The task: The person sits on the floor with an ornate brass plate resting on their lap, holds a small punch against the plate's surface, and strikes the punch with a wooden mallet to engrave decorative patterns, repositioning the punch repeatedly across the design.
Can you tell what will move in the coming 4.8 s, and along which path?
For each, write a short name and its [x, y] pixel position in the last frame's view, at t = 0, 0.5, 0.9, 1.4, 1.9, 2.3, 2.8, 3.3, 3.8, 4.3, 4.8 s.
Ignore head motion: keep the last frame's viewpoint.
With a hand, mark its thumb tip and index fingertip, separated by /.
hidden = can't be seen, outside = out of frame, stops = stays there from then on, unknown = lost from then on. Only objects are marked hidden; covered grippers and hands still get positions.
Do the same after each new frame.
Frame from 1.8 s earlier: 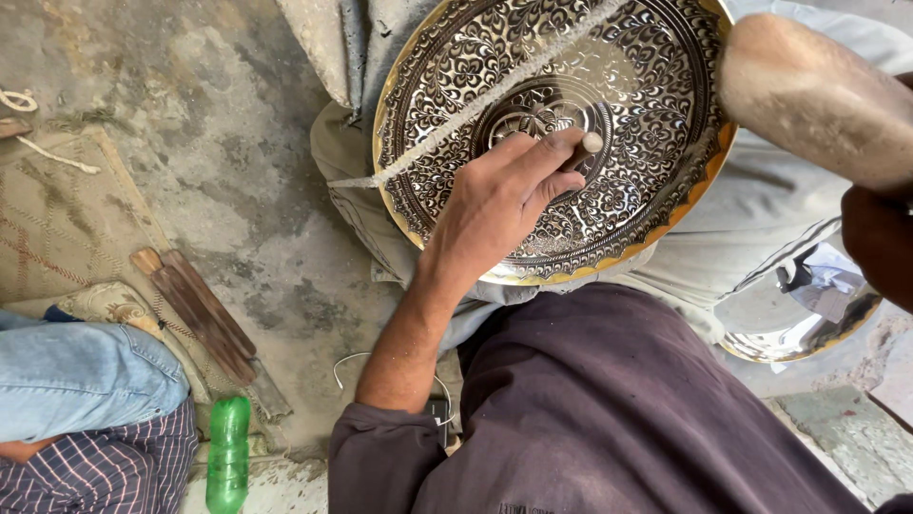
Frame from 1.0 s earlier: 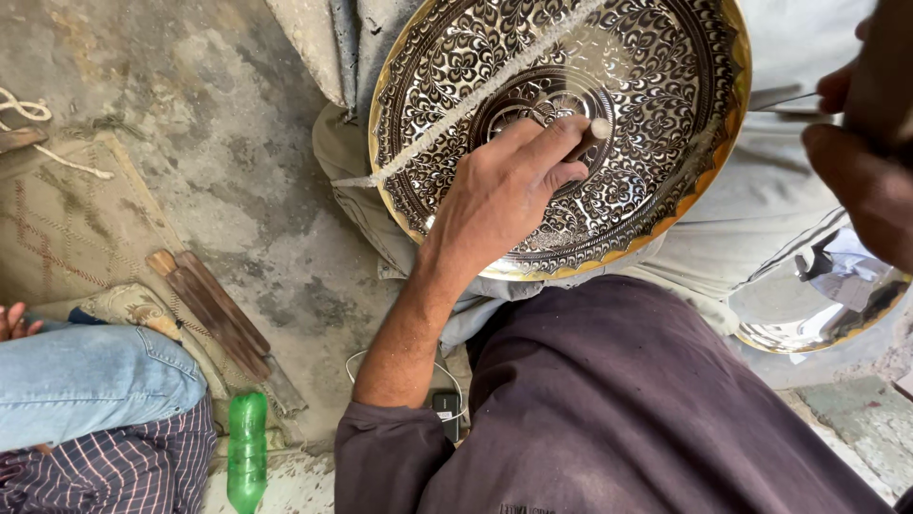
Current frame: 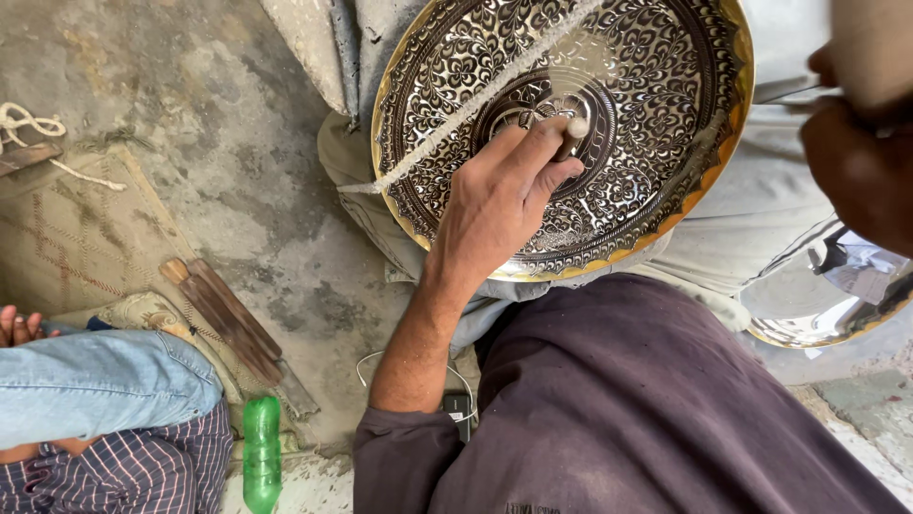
wooden mallet stick: [873, 54] [867, 38] [794, 35] [801, 27] [793, 24] [692, 74] [687, 80] [670, 42] [674, 40] [735, 149] [806, 195]
small metal punch: [571, 137] [556, 140] [553, 143] [545, 146] [540, 149] [538, 156] [533, 155] [528, 153] [523, 154] [470, 161] [635, 153]
left hand: [581, 168]/[573, 128] [571, 165]/[559, 126] [571, 168]/[558, 128] [564, 165]/[550, 134] [562, 162]/[543, 139] [557, 165]/[535, 147] [561, 168]/[537, 156] [556, 171]/[536, 153] [549, 169]/[534, 155] [511, 159]/[496, 159] [604, 160]/[636, 133]
right hand: [842, 108]/[802, 34] [835, 100]/[794, 23] [829, 97]/[784, 18] [818, 89]/[768, 12] [813, 87]/[758, 8] [805, 86]/[747, 11] [800, 85]/[735, 13] [797, 74]/[728, 12] [768, 49]/outside [789, 174]/[802, 113] [737, 264]/[788, 247]

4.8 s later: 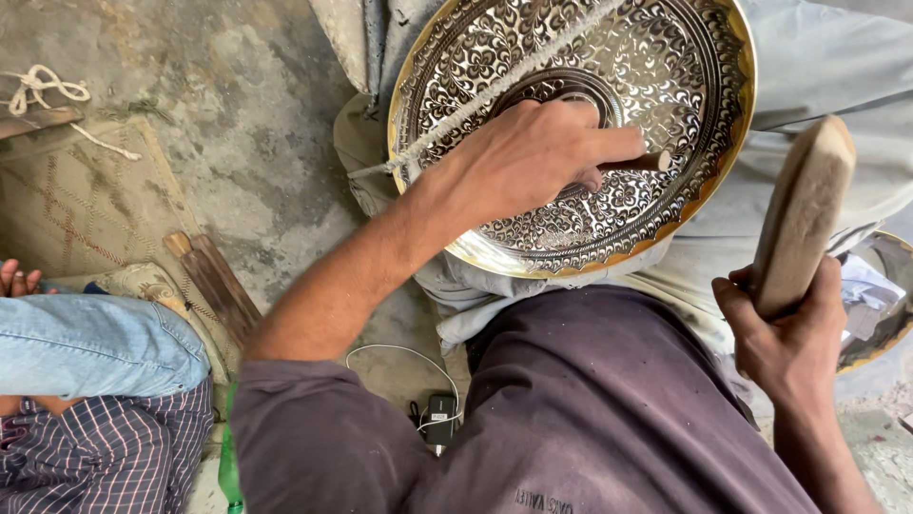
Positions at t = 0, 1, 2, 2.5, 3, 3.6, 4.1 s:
wooden mallet stick: [799, 221] [780, 269] [694, 117] [703, 105] [806, 280] [755, 254] [751, 242]
small metal punch: [635, 161] [648, 194] [535, 149] [565, 134] [654, 153] [663, 191] [662, 178]
left hand: [605, 166]/[637, 143] [617, 161]/[624, 161] [553, 159]/[539, 139] [568, 151]/[570, 131] [605, 138]/[635, 130] [616, 152]/[638, 149] [611, 150]/[637, 145]
right hand: [728, 284]/[778, 272] [691, 282]/[743, 268] [600, 94]/[621, 69] [597, 94]/[622, 69] [731, 309]/[760, 306] [691, 296]/[751, 276] [706, 299]/[744, 287]

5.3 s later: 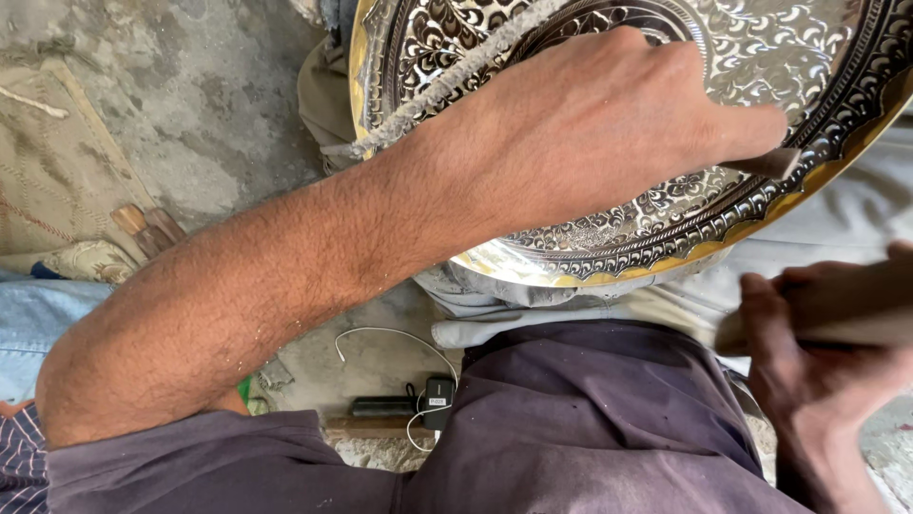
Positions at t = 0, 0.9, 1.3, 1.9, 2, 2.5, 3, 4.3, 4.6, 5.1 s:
wooden mallet stick: [849, 304] [855, 310] [860, 288] [845, 240] [860, 299] [837, 238] [813, 213] [872, 16] outside [727, 141]
small metal punch: [760, 163] [758, 170] [751, 166] [752, 170] [743, 173] [740, 171] [391, 210] [528, 176] hidden hidden
left hand: [681, 114]/[716, 113] [677, 127]/[722, 116] [674, 126]/[713, 110] [670, 121]/[705, 112] [668, 126]/[698, 117] [671, 130]/[701, 114] [489, 187]/[451, 157] [572, 147]/[545, 146] [575, 151]/[581, 165] [578, 139]/[565, 153]
right hand: [760, 301]/[808, 290] [753, 292]/[866, 273] [745, 295]/[852, 271] [738, 289]/[858, 258] [738, 286]/[868, 251] [745, 308]/[807, 295] [771, 292]/[859, 206] outside [666, 125]/outside [755, 123]/[650, 14]

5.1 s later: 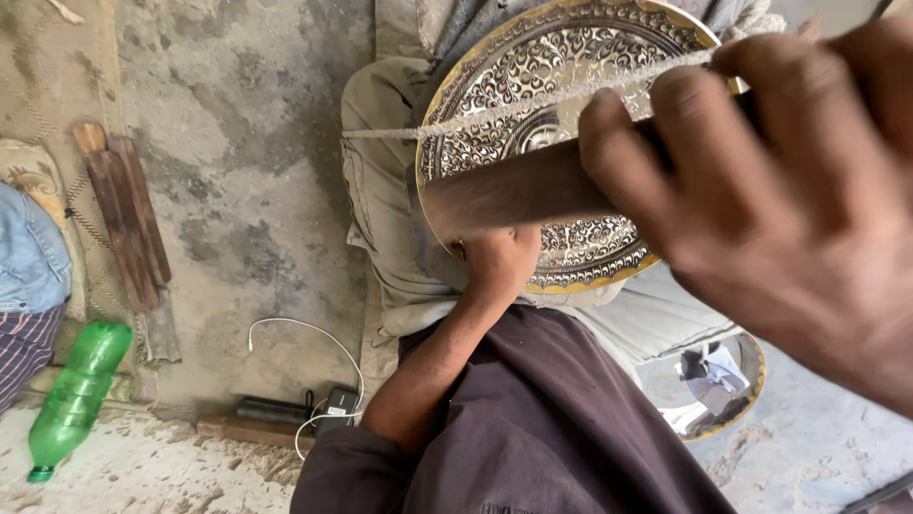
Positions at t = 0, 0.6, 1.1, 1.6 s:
wooden mallet stick: [628, 168] [567, 190] [570, 180] [566, 201]
left hand: [539, 190]/[528, 196] [546, 199]/[543, 195] [540, 183]/[539, 205] [561, 192]/[555, 191]
right hand: [639, 166]/[610, 105] [621, 160]/[595, 97] [632, 154]/[605, 89] [625, 177]/[603, 121]

